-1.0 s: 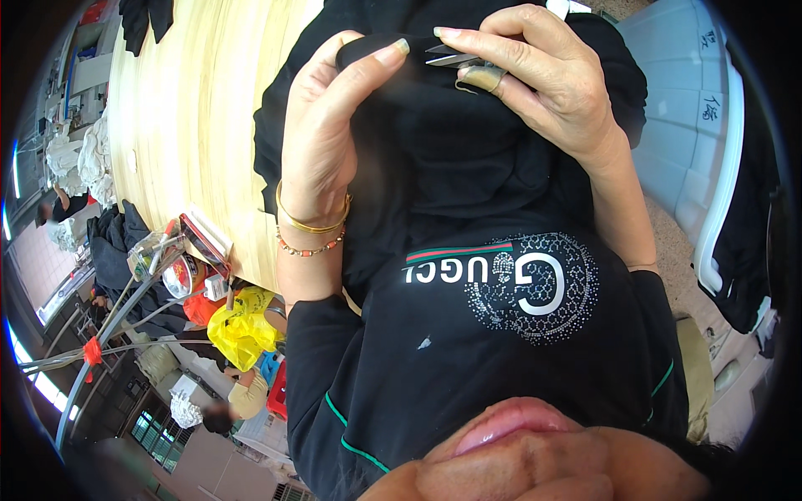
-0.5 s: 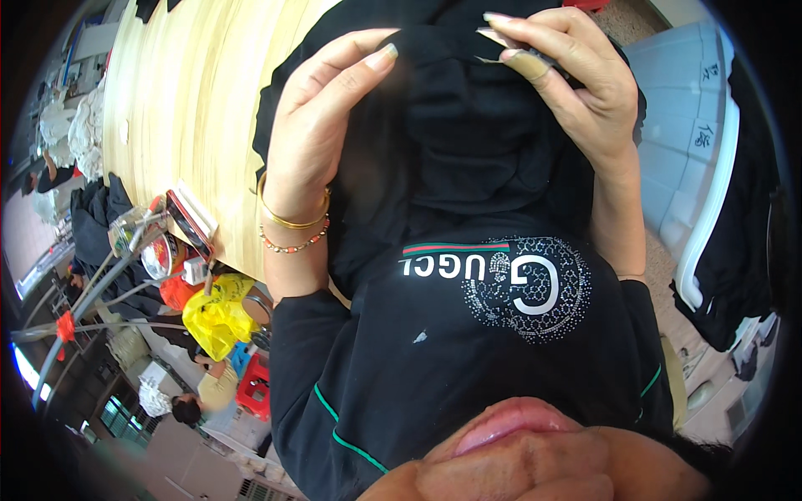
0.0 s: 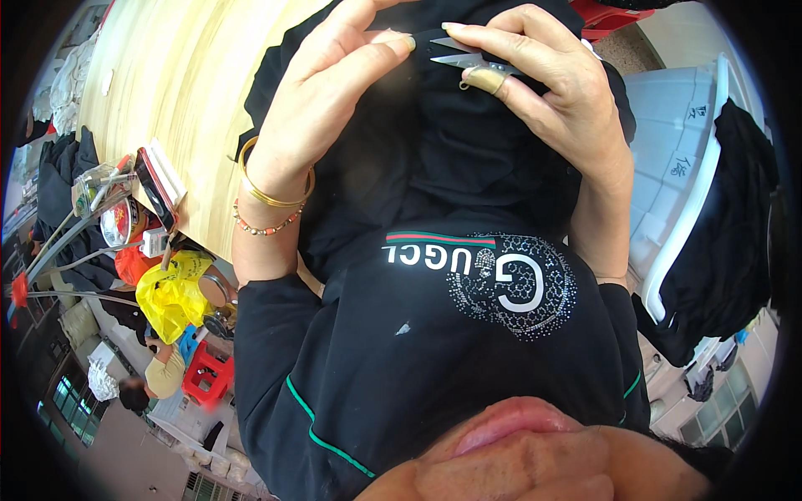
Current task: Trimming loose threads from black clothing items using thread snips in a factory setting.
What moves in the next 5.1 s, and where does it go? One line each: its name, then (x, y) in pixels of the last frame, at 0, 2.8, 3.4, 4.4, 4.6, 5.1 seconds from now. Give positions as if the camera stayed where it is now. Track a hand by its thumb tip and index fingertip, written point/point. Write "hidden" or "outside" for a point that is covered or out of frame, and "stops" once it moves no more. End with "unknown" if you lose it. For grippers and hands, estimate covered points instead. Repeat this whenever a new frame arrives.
thread snips: (476, 59) (592, 127) (726, 184) (666, 216) (658, 156) (658, 157)
black long-sleeved garment: (432, 113) (459, 123) (524, 144) (593, 152) (585, 129) (574, 119)
left hand: (412, 37)/outside (424, 106)/(404, 110) (443, 15)/(455, 23) (626, 164)/(619, 162) (612, 134)/(598, 121) (602, 115)/(607, 113)
right hand: (474, 70)/(460, 23) (555, 138)/(557, 90) (726, 189)/(712, 165) (645, 209)/(646, 200) (641, 157)/(633, 140) (636, 146)/(655, 122)

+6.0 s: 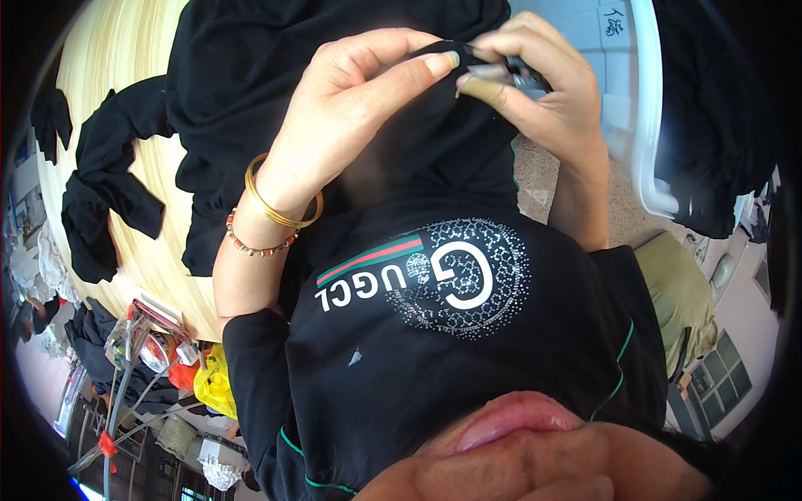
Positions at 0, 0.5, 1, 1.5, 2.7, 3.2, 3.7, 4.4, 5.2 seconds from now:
thread snips: (516, 71) (530, 61) (498, 65) (563, 42) (552, 66) (591, 53) (571, 79) (537, 121) (477, 108)
black long-sleeved garment: (388, 100) (396, 98) (401, 109) (407, 89) (391, 56) (284, 75) (92, 184) stops
black long-sleeved garment: hidden hidden hidden hidden hidden (281, 170) (281, 170) (315, 138) (311, 149)
left hand: (440, 69)/(455, 58) (412, 56)/(431, 41) (427, 67)/(444, 52) (408, 75)/(424, 60) (404, 99)/(417, 58) unknown
right hand: (466, 85)/(476, 53) (497, 77)/(504, 27) (479, 78)/(472, 46) (522, 49)/(533, 29) (520, 72)/(519, 31) (613, 46)/(596, 19) (559, 59)/(556, 32) (514, 121)/(518, 86) (458, 125)/(454, 84)

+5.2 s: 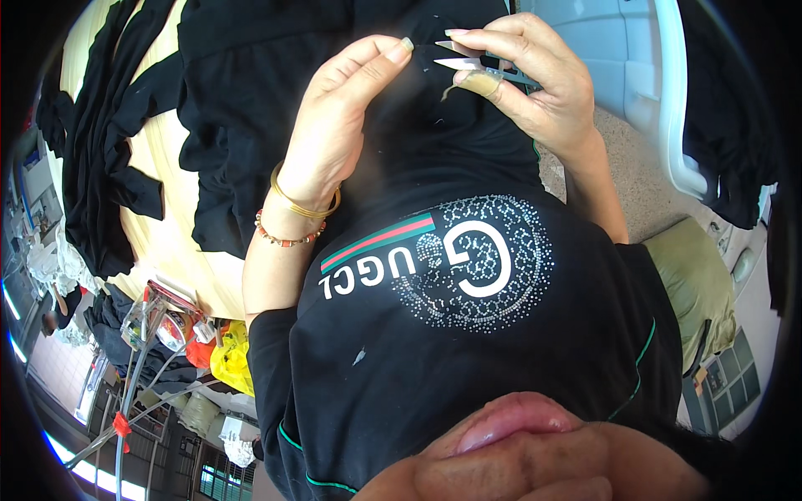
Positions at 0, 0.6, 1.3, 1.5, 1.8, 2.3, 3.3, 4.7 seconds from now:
thread snips: (484, 63) (500, 56) (549, 38) (503, 67) (480, 66) (498, 45) (445, 66) hidden
black long-sleeved garment: (301, 113) (303, 111) (320, 112) (319, 113) (318, 118) (318, 118) (312, 124) (84, 217)
left hand: (391, 56)/(412, 47) (403, 52)/(422, 49) (407, 70)/(421, 52) (408, 68)/(421, 50) (418, 74)/(433, 58) (425, 81)/(428, 56) (400, 81)/(410, 60) unknown
right hand: (464, 82)/(455, 37) (471, 67)/(458, 33) (516, 44)/(516, 8) (484, 80)/(468, 34) (472, 79)/(447, 43) (466, 58)/(476, 43) (452, 74)/(428, 54) unknown

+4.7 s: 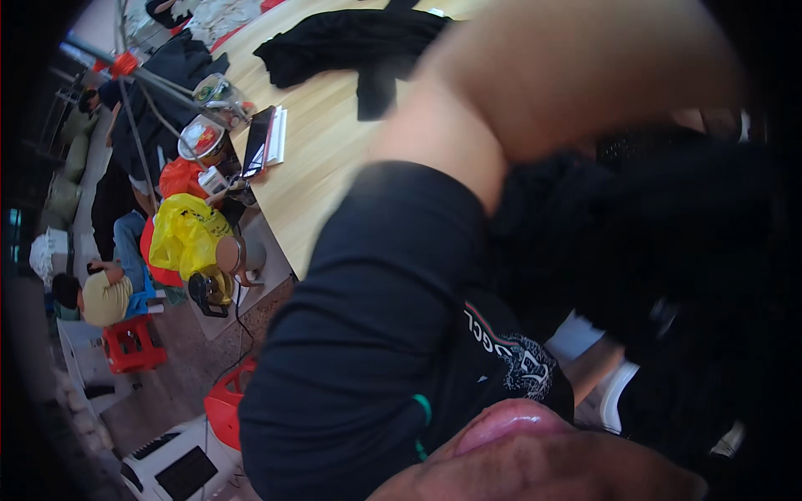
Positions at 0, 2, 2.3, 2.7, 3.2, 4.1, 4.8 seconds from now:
thread snips: hidden (588, 259) (539, 253) (533, 247) (530, 248) (516, 244) (508, 246)
black long-sleeved garment: hidden hidden (478, 203) (462, 211) (481, 211) (463, 225) (467, 227)
right hand: (671, 270)/(676, 257) (572, 258)/(576, 240) (518, 255)/(522, 234) (514, 248)/(516, 230) (510, 247)/(518, 225) (507, 251)/(514, 221) (501, 254)/(507, 226)

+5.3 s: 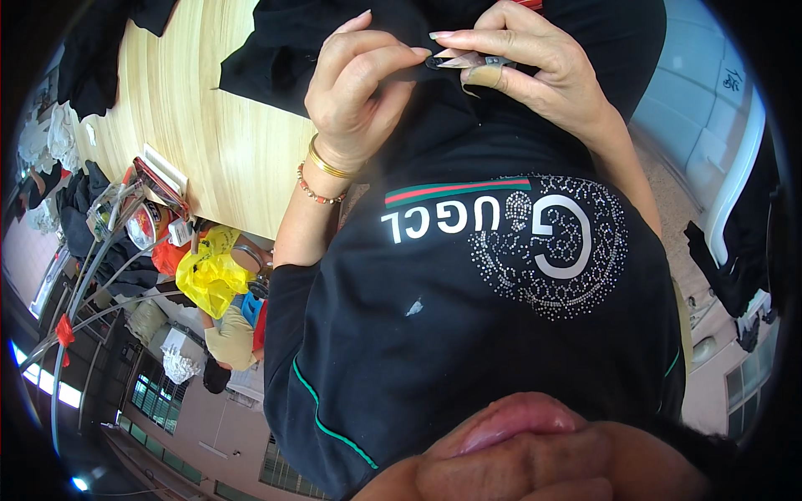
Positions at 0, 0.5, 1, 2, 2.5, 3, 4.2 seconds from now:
thread snips: (474, 59) (490, 40) (649, 44) (564, 24) (562, 22) (625, 23) (654, 31)
black long-sleeved garment: (388, 75) (400, 64) (516, 20) (536, 23) (542, 24) (543, 19) (532, 12)
left hand: (399, 64)/(415, 52) (411, 47)/(424, 24) outside (477, 9)/(500, 3) (484, 7)/(502, 3) outside outside
right hand: (471, 80)/(441, 31) (467, 62)/(447, 10) (577, 19)/(593, 3) (562, 46)/outside (561, 42)/outside (579, 12)/(598, 8) (600, 21)/(604, 9)

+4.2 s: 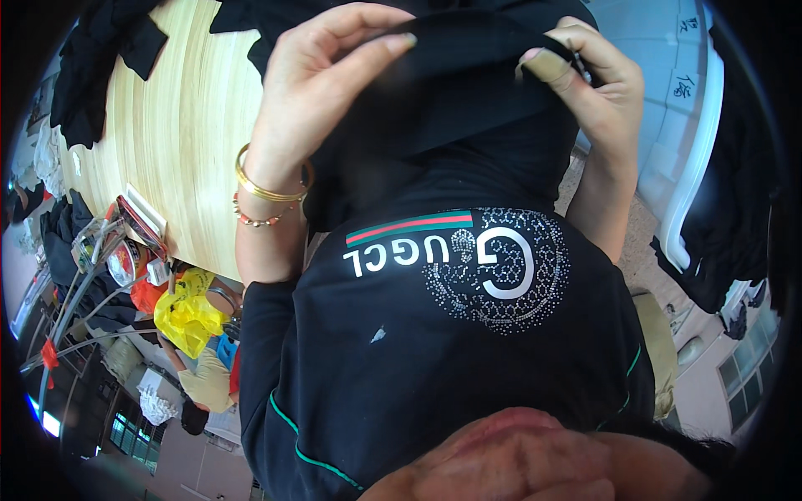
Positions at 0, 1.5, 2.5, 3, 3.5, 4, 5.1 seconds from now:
thread snips: (579, 63) (500, 23) (477, 33) (561, 21) (523, 44) (669, 64) (677, 100)
black long-sleeved garment: (432, 88) (383, 87) (318, 30) hidden outside stops
black long-sleeved garment: hidden hidden hidden (386, 120) (385, 105) (515, 62) (496, 38)
left hand: (390, 49)/(402, 20) (337, 64)/(360, 40) (355, 57)/(379, 55) unknown
right hand: (526, 64)/(530, 52) (460, 25)/outside (458, 45)/(441, 6) (532, 22)/outside (493, 42)/outside (640, 52)/(636, 26) (676, 86)/(674, 64)

